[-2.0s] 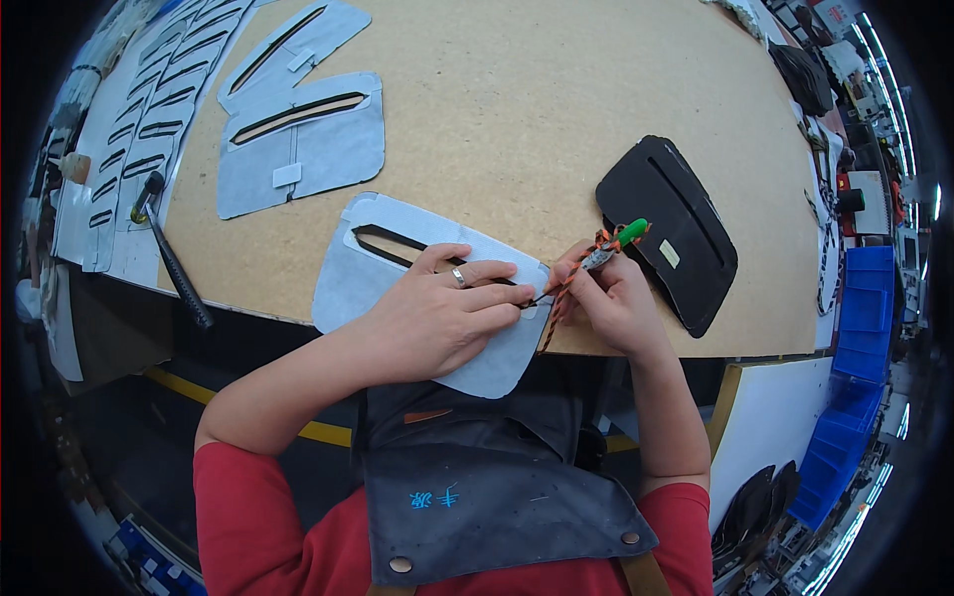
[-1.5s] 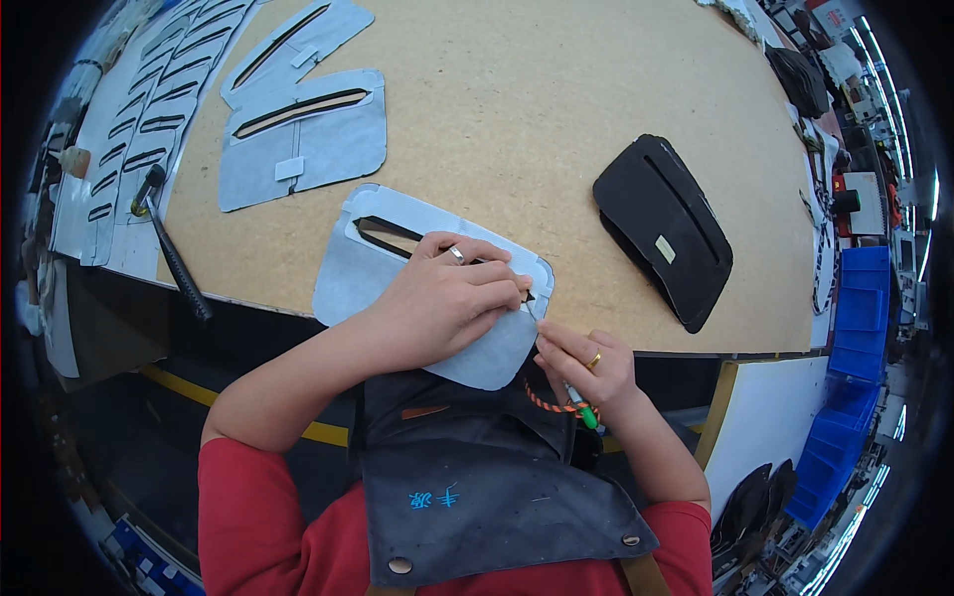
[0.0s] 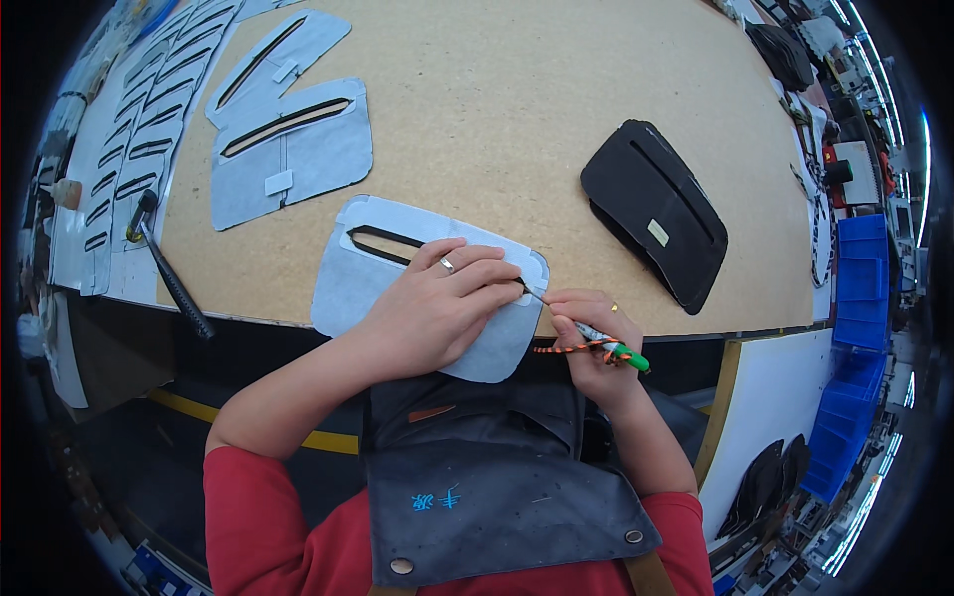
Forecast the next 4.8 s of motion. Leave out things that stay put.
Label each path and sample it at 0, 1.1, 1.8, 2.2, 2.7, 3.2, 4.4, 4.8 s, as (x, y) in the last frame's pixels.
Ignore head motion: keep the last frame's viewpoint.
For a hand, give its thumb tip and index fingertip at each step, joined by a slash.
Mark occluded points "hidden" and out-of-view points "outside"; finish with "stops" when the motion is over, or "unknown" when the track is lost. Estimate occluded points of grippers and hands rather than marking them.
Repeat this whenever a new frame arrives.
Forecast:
awl with green-tipped handle and orange cord: (593, 335) (611, 304) (612, 295) (662, 320) (588, 281) (582, 309) (570, 363) (555, 376)
slotted black panel with light blue backing: (429, 288) (429, 289) (428, 289) (432, 186) (428, 242) stops
left hand: (486, 313)/(517, 293) (484, 313)/(516, 271) (465, 275)/(482, 249) (383, 194)/(396, 196) (461, 337)/(471, 323) (459, 330)/(485, 321) (473, 328)/(493, 308) (468, 332)/(496, 312)
right hand: (554, 320)/(554, 312) (573, 293)/(567, 290) (572, 286)/(568, 288) (630, 303)/(621, 278) (552, 283)/(535, 287) (536, 317)/(535, 314) (531, 341)/(536, 330) (523, 346)/(525, 336)

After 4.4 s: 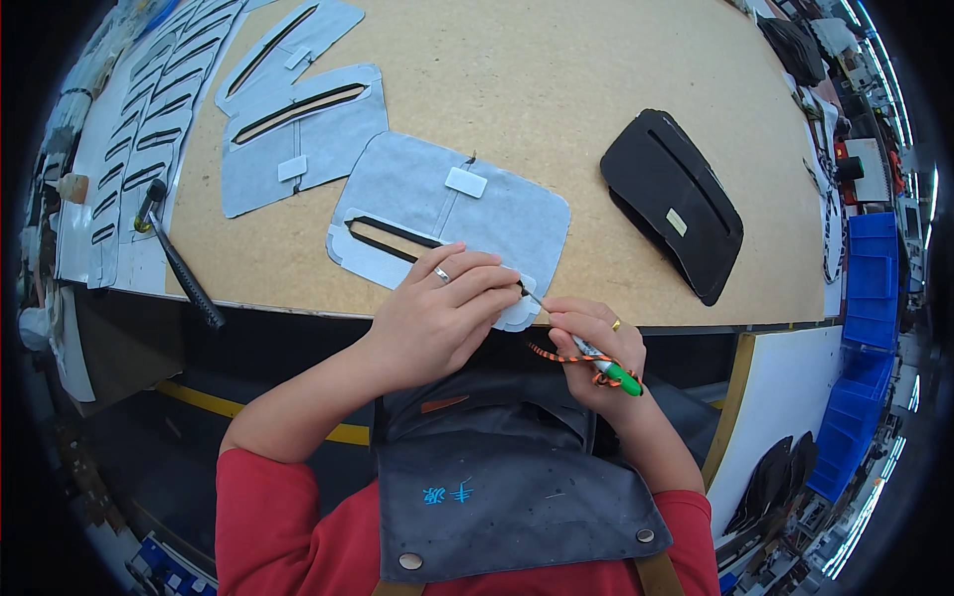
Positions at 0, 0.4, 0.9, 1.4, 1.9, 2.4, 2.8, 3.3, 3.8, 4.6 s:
awl with green-tipped handle and orange cord: (589, 352) (573, 365) (620, 304) (600, 328) (550, 338) (651, 270) (631, 237) (641, 200) (779, 236) (644, 268)
slotted black panel with light blue backing: (449, 229) (447, 229) (447, 229) (446, 229) (449, 231) (471, 245) (469, 226) (479, 187) (639, 173) (677, 206)
slotted black panel with light blue backing: (303, 139) (303, 139) (303, 139) (303, 139) (303, 139) (303, 139) (303, 139) (303, 139) (303, 139) (415, 275)
left hand: (491, 316)/(512, 296) (486, 320)/(514, 300) (484, 317)/(518, 293) (483, 300)/(507, 250) (385, 289)/(391, 232) (350, 204)/(351, 168) (352, 174)/(357, 137) (359, 136)/(365, 101) (353, 156)/(352, 121) (449, 322)/(461, 303)
right hand: (549, 329)/(555, 318) (541, 335)/(543, 324) (589, 290)/(582, 289) (556, 315)/(560, 294) (537, 335)/(533, 323) (604, 253)/(611, 259) (593, 210)/(597, 220) (608, 171)/(608, 180) (766, 196)/(760, 202) (612, 254)/(598, 228)

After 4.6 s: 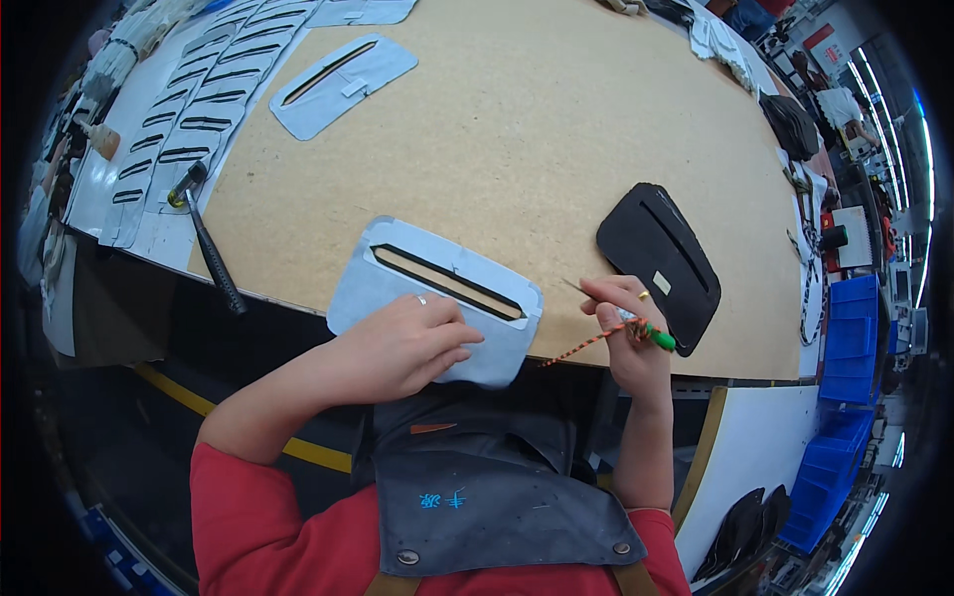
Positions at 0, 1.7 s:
awl with green-tipped handle and orange cord: (628, 317) (580, 393)
left hand: (456, 346)/(469, 331) (487, 347)/(512, 340)
right hand: (602, 304)/(592, 281) (549, 373)/(554, 361)

